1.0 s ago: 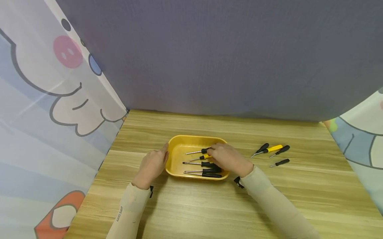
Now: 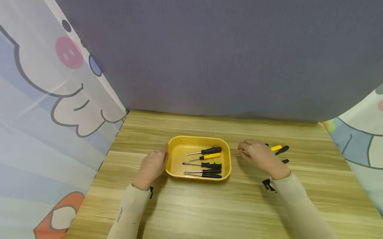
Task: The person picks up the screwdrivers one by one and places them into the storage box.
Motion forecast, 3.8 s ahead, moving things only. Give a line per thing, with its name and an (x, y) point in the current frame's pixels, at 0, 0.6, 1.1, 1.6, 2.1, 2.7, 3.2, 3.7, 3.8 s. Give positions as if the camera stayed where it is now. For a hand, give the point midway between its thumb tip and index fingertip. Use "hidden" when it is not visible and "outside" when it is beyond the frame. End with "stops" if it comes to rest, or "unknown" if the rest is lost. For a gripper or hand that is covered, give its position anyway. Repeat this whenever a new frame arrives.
yellow-handled screwdriver: (274, 149) (274, 149) (270, 150) (270, 150) (269, 150) (257, 147) (242, 148) (216, 154) hidden
right hand: (241, 154) (269, 150) (277, 151) (276, 151) (275, 151) (265, 151) (250, 153) (224, 157) unknown

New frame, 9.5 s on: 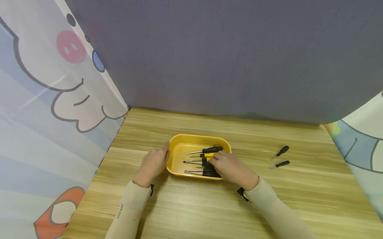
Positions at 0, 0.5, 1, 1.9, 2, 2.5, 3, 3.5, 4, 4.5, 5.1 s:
small slim black screwdriver: (281, 164) (281, 164) (281, 164) (281, 164) (277, 165) (280, 165) (280, 164) (273, 162) (257, 158) (242, 158) (217, 156)
right hand: (213, 167) (217, 165) (232, 159) (280, 166) (284, 166) (288, 168) (286, 168) (279, 167) (263, 164) (246, 161) (221, 158)

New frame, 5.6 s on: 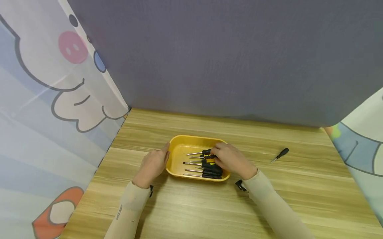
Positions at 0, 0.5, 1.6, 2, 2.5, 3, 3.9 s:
right hand: (214, 159) (214, 159) (240, 156) (260, 157) (283, 156) (285, 157) (281, 156)

